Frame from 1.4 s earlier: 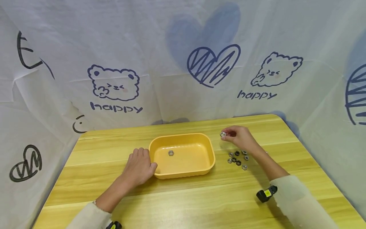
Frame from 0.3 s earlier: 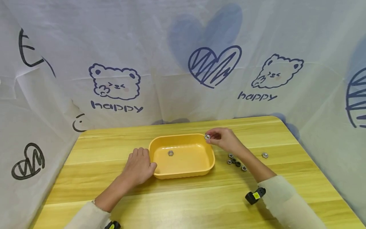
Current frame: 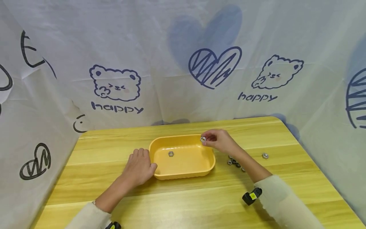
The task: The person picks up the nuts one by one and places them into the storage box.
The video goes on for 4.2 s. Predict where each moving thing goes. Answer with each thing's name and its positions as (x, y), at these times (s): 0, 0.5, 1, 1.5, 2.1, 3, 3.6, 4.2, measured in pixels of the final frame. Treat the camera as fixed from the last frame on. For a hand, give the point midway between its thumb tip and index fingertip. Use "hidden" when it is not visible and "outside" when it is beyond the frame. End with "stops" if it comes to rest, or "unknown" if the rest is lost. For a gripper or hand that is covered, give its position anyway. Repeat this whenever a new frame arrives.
silver hex nut: (204, 139) (198, 140) (194, 142) (190, 144) (185, 146) (185, 150) stops
right hand: (200, 139) (195, 141) (192, 142) (188, 143) (184, 145) (183, 151) (184, 152) (188, 151)

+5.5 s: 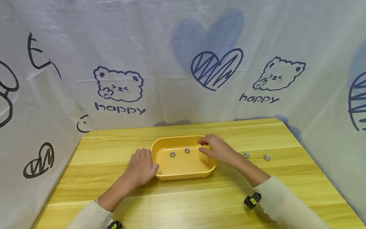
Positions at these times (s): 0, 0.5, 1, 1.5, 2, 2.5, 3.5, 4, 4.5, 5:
right hand: (197, 145) (204, 141) (215, 140) (225, 142) (232, 142) (240, 143) (251, 148) (254, 151) (259, 154) (261, 155)

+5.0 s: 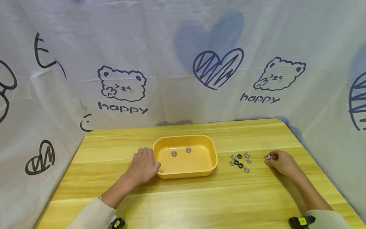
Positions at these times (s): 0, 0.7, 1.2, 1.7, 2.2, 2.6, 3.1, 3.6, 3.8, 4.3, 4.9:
silver hex nut: (268, 157) (268, 156) (268, 156) (268, 155) (264, 148) (257, 144) (247, 140) (236, 139) (233, 139) (222, 142) (204, 146)
right hand: (262, 155) (263, 155) (263, 156) (263, 156) (257, 148) (251, 143) (242, 140) (231, 138) (228, 139) (218, 141) (201, 146)

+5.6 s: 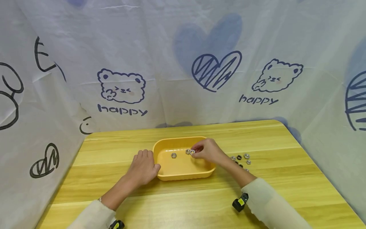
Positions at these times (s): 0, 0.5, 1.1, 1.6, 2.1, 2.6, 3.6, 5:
silver hex nut: (192, 152) (188, 157) (188, 161) stops
right hand: (190, 152) (186, 156) (186, 159) (188, 159) (187, 156) (190, 150) (209, 143) (235, 146)

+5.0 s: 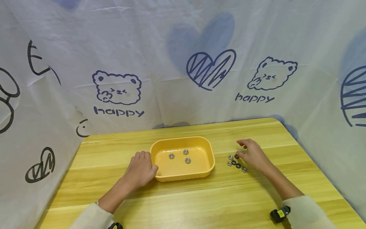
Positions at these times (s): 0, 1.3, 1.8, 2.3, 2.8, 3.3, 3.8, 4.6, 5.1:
silver hex nut: hidden (244, 154) (244, 154) (244, 152) (242, 148) (239, 144) (235, 141) (225, 140) (216, 139)
right hand: (233, 145) (239, 152) (238, 153) (239, 152) (237, 146) (234, 143) (230, 141) (221, 140) (213, 139)

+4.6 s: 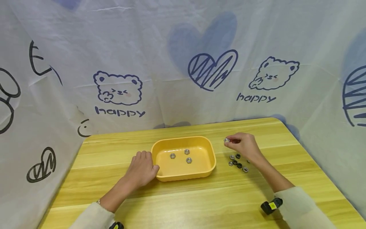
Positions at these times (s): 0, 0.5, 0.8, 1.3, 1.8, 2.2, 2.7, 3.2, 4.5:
silver hex nut: (226, 141) (218, 140) (214, 141) (206, 142) (199, 143) (195, 145) (194, 149) (194, 151) (194, 152)
right hand: (222, 140) (214, 139) (210, 141) (203, 142) (197, 142) (193, 144) (192, 148) (194, 151) (197, 138)

